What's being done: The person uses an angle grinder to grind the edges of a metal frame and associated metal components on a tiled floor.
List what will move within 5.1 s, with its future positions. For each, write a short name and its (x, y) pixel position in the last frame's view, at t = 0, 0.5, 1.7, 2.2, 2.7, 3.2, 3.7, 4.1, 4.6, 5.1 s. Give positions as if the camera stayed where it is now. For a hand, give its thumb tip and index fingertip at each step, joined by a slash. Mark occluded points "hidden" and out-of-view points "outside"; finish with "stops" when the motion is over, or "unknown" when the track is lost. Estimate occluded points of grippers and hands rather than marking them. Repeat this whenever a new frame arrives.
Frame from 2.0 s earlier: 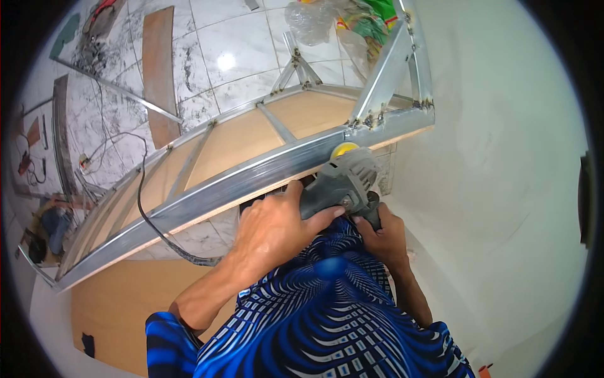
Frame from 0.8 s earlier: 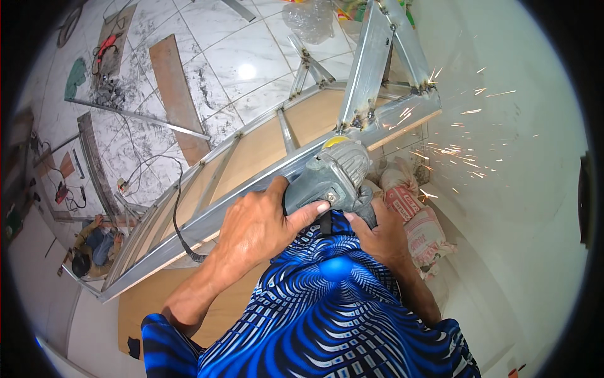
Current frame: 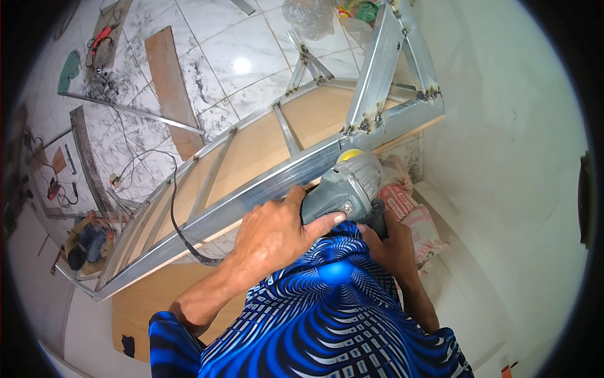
gray angle grinder with yellow disc: (339, 192) (332, 190) (332, 191) (329, 191) (328, 185) (343, 189) (345, 187) (340, 191) (332, 186) (332, 185)
left hand: (338, 218)/(297, 204) (331, 216)/(290, 202) (330, 217)/(288, 204) (328, 218)/(288, 201) (327, 212)/(285, 197) (344, 220)/(303, 193) (351, 219)/(310, 195) (343, 221)/(308, 197) (333, 215)/(292, 192) (333, 212)/(291, 194)
right hand: (360, 229)/(375, 222) (356, 225)/(371, 220) (354, 227)/(369, 220) (357, 228)/(369, 216) (351, 222)/(368, 216) (362, 226)/(379, 219) (375, 214)/(388, 205) (366, 216)/(381, 205) (356, 221)/(374, 210) (356, 219)/(372, 207)

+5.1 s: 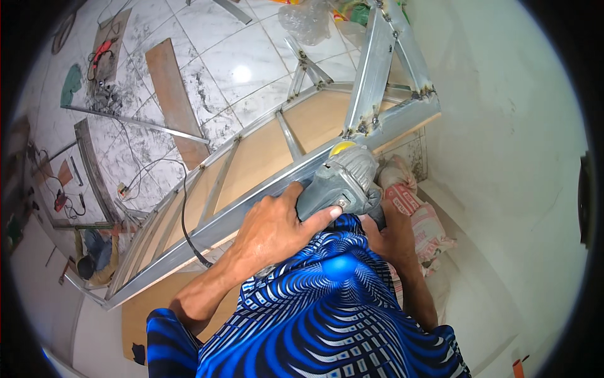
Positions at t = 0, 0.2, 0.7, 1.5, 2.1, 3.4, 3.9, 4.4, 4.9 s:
gray angle grinder with yellow disc: (335, 186) (335, 182) (370, 174) (544, 157) hidden (415, 56) (395, 92) stops
left hand: (336, 212)/(296, 197) (336, 207)/(297, 193) (369, 204)/(334, 188) (540, 211)/(490, 149) unknown
right hand: (360, 219)/(376, 206) (363, 216)/(376, 207) (408, 201)/(421, 187) (513, 200)/(498, 140) unknown

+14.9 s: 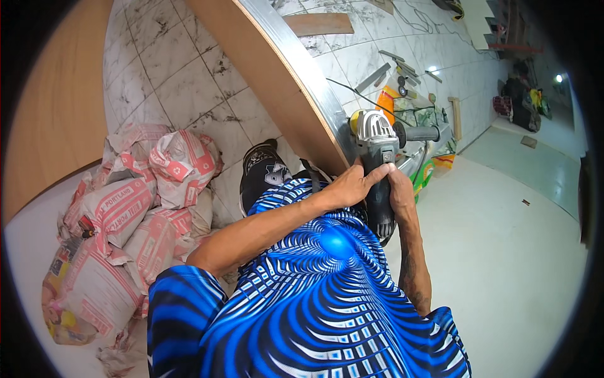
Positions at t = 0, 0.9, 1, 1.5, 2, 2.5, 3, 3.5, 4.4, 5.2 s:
left hand: (386, 166)/(374, 160) (390, 175)/(376, 162) (388, 176)/(375, 165) (386, 167)/(371, 170) (386, 167)/(369, 172) (387, 167)/(370, 169) (388, 166)/(372, 169) (388, 166)/(368, 168) (391, 167)/(375, 168) (391, 165)/(374, 168)

